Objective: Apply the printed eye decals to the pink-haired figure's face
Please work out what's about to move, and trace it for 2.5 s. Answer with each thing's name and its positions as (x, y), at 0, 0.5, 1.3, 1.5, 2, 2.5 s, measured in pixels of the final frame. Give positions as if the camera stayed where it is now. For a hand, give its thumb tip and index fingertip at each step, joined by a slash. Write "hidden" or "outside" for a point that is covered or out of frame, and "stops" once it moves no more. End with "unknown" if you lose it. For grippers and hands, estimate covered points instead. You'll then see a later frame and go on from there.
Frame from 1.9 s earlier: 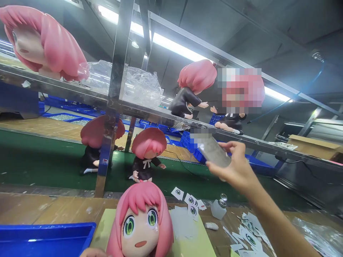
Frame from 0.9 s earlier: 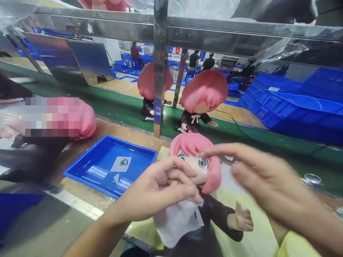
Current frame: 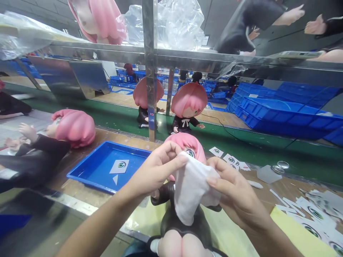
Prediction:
white wiping cloth: (192, 187) (186, 184) (197, 153) (187, 159) (187, 173) (187, 194)
left hand: (190, 155)/(181, 161) (195, 160)/(190, 151) (211, 123)/(200, 117) (203, 115)/(196, 113) (169, 166)/(167, 145) (190, 182)/(185, 188)
right hand: (207, 171)/(208, 173) (202, 162)/(193, 162) (217, 144)/(201, 138) (190, 166)/(184, 162) (204, 169)/(196, 175) (200, 192)/(199, 196)

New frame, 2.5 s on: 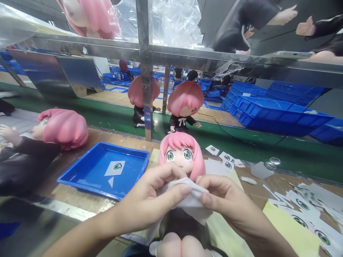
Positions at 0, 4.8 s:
pink-haired figure in black dress: (181, 196) (224, 198)
white wiping cloth: (188, 198) (212, 204)
left hand: (190, 187)/(185, 191) (181, 185)/(185, 167)
right hand: (201, 196)/(199, 199) (204, 218)/(203, 198)

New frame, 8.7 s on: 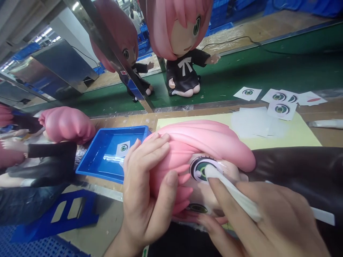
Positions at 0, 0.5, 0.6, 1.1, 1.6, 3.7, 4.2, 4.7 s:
pink-haired figure in black dress: (255, 182) (246, 172) (247, 173) (240, 173) (226, 172) (198, 189) (198, 193) (201, 195)
white wiping cloth: (233, 191) (226, 175) (226, 176) (223, 178) (214, 187) hidden hidden (298, 161)
left hand: (168, 174)/(170, 147) (166, 171)/(172, 145) (168, 173)/(170, 145) (165, 172)/(167, 147) (175, 175)/(171, 148) (121, 240)/(141, 218) (130, 231)/(142, 216) (130, 229)/(145, 223)
right hand: (205, 208)/(208, 177) (204, 186)/(214, 163) unknown

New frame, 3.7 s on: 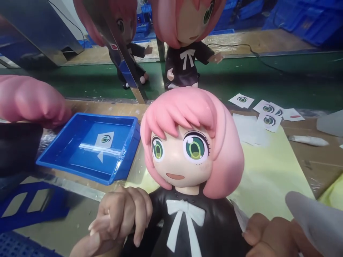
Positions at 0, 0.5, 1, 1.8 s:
pink-haired figure in black dress: (188, 196) (187, 202) (191, 205) (186, 202)
white wiping cloth: hidden hidden (310, 181) (211, 161)
left hand: outside/(115, 230) (97, 256)/(116, 229) (96, 253)/(120, 236) (102, 253)/(123, 241)

